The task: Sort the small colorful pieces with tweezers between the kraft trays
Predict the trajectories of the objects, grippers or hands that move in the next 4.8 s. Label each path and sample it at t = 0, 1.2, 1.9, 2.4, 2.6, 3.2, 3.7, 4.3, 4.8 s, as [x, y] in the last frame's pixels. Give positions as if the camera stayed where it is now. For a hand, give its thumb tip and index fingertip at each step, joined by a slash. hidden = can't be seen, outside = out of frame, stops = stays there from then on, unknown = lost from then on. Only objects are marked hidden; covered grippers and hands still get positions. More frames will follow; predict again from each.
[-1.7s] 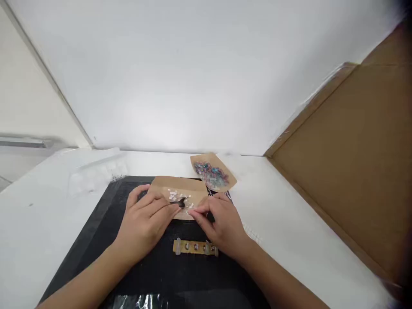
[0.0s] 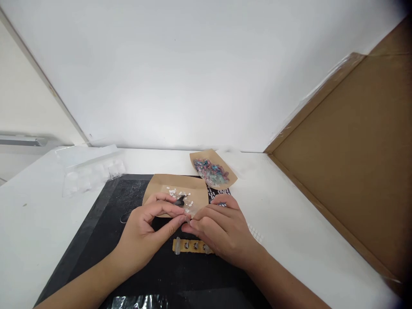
clear artificial nail tip: [187, 217] [191, 222] [193, 230] [194, 234] [193, 231] [186, 219] [189, 223] [186, 245] [185, 247]
left hand: [182, 217]/[185, 215] [185, 222]/[186, 224] [188, 234]/[196, 229] [192, 239]/[193, 237] [192, 234]/[190, 232] [187, 220]/[186, 220] [176, 211]/[179, 213] [176, 241]/[180, 224] [178, 248]/[181, 226]
right hand: [189, 223]/[201, 232] [185, 233]/[193, 218] [193, 251]/[199, 223] [187, 262]/[197, 230] [185, 252]/[196, 229] [185, 229]/[187, 217] [191, 230]/[189, 203] [191, 246]/[178, 213] [189, 247]/[178, 210]

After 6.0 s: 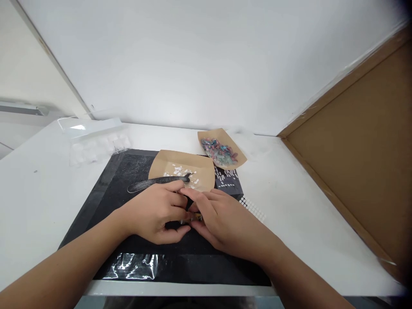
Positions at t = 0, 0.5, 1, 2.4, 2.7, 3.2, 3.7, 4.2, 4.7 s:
left hand: [187, 227]/[193, 226] [188, 221]/[192, 226] [185, 216]/[184, 222] [178, 195]/[193, 175] [178, 196]/[196, 176] [178, 197]/[195, 177] [179, 197]/[197, 179] [180, 198]/[198, 181] [180, 199]/[199, 183]
right hand: [193, 218]/[181, 192] [192, 219]/[179, 194] [192, 223]/[179, 193] [230, 166]/[226, 161] [227, 169]/[224, 162] [227, 169]/[223, 164] [229, 166]/[227, 165] [231, 161]/[231, 162] [236, 154]/[237, 155]

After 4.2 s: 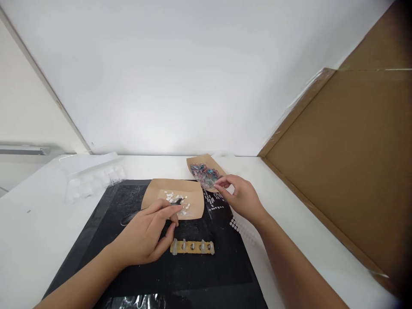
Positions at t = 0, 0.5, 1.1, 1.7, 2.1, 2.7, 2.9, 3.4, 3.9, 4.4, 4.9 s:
clear artificial nail tip: [214, 185] [218, 181] [218, 179] [218, 178] [201, 195] [183, 216] [184, 221] [183, 222] [181, 219] stops
left hand: [171, 226]/[185, 207] [171, 226]/[186, 209] [172, 229]/[186, 212] [170, 222]/[183, 207] [169, 217]/[183, 209] [180, 226]/[183, 218] [180, 226]/[184, 222] [175, 222]/[181, 221] [175, 222]/[181, 221] [174, 222]/[179, 221] [169, 228]/[176, 223]
right hand: [217, 185]/[217, 186] [219, 179]/[221, 179] [219, 179]/[219, 180] [220, 178]/[219, 179] [205, 192]/[204, 201] [187, 213]/[190, 225] [185, 217]/[190, 228] [183, 228]/[184, 222] [183, 221]/[180, 220] [182, 222]/[181, 222] [184, 218]/[182, 223]

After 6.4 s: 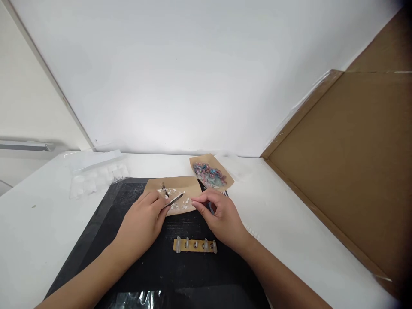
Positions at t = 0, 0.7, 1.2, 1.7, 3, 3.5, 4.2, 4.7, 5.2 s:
black nail file: [169, 204] [180, 208] [179, 210] [181, 206] [181, 208] [182, 207] [181, 206] [180, 209] [178, 211]
left hand: [169, 205]/[170, 207] [184, 211]/[188, 205] [181, 213]/[189, 209] [180, 213]/[187, 213] [181, 213]/[189, 208] [182, 212]/[187, 202] [181, 212]/[186, 203] [180, 212]/[186, 206] [179, 215]/[190, 204]
right hand: [194, 201]/[192, 203] [196, 200]/[197, 203] [193, 203]/[196, 208] [195, 201]/[198, 208] [196, 202]/[199, 207] [195, 204]/[198, 208] [199, 199]/[201, 202] [199, 198]/[203, 206] [197, 201]/[201, 211]

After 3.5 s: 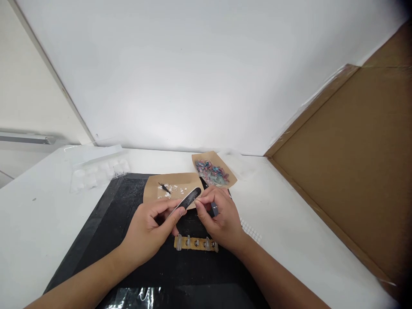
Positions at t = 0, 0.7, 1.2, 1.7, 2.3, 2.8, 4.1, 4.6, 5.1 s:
clear artificial nail tip: [195, 201] [199, 195] [199, 197] [197, 198] [193, 200] [192, 201] [195, 196] [187, 202] [185, 204]
left hand: [184, 209]/[189, 199] [183, 209]/[188, 200] [182, 210]/[188, 204] [181, 213]/[193, 202] [181, 213]/[193, 205] [180, 212]/[192, 204] [177, 210]/[190, 195] [181, 211]/[184, 216] [183, 210]/[189, 212]

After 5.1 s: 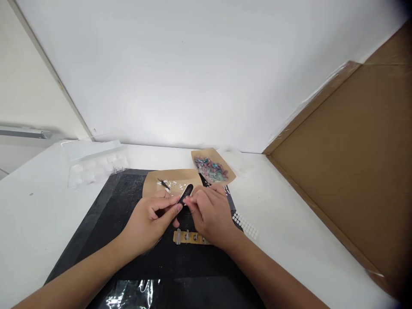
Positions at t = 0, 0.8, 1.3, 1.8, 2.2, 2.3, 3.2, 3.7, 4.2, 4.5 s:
clear artificial nail tip: [185, 199] [186, 202] [187, 200] [190, 193] [183, 202] [193, 191] [196, 193] [191, 204] [193, 197] [192, 198]
left hand: [183, 205]/[189, 207] [183, 205]/[188, 212] [184, 206]/[188, 214] [183, 207]/[190, 213] [183, 207]/[191, 210] [184, 207]/[191, 206] [179, 200]/[183, 192] [179, 200]/[184, 193] [182, 205]/[188, 196] [182, 205]/[189, 200]
right hand: [190, 196]/[195, 206] [191, 196]/[197, 208] [193, 194]/[199, 205] [193, 194]/[198, 206] [192, 196]/[198, 208] [195, 193]/[200, 204] [198, 191]/[198, 192] [193, 202]/[194, 201] [197, 197]/[202, 199] [197, 198]/[200, 200]

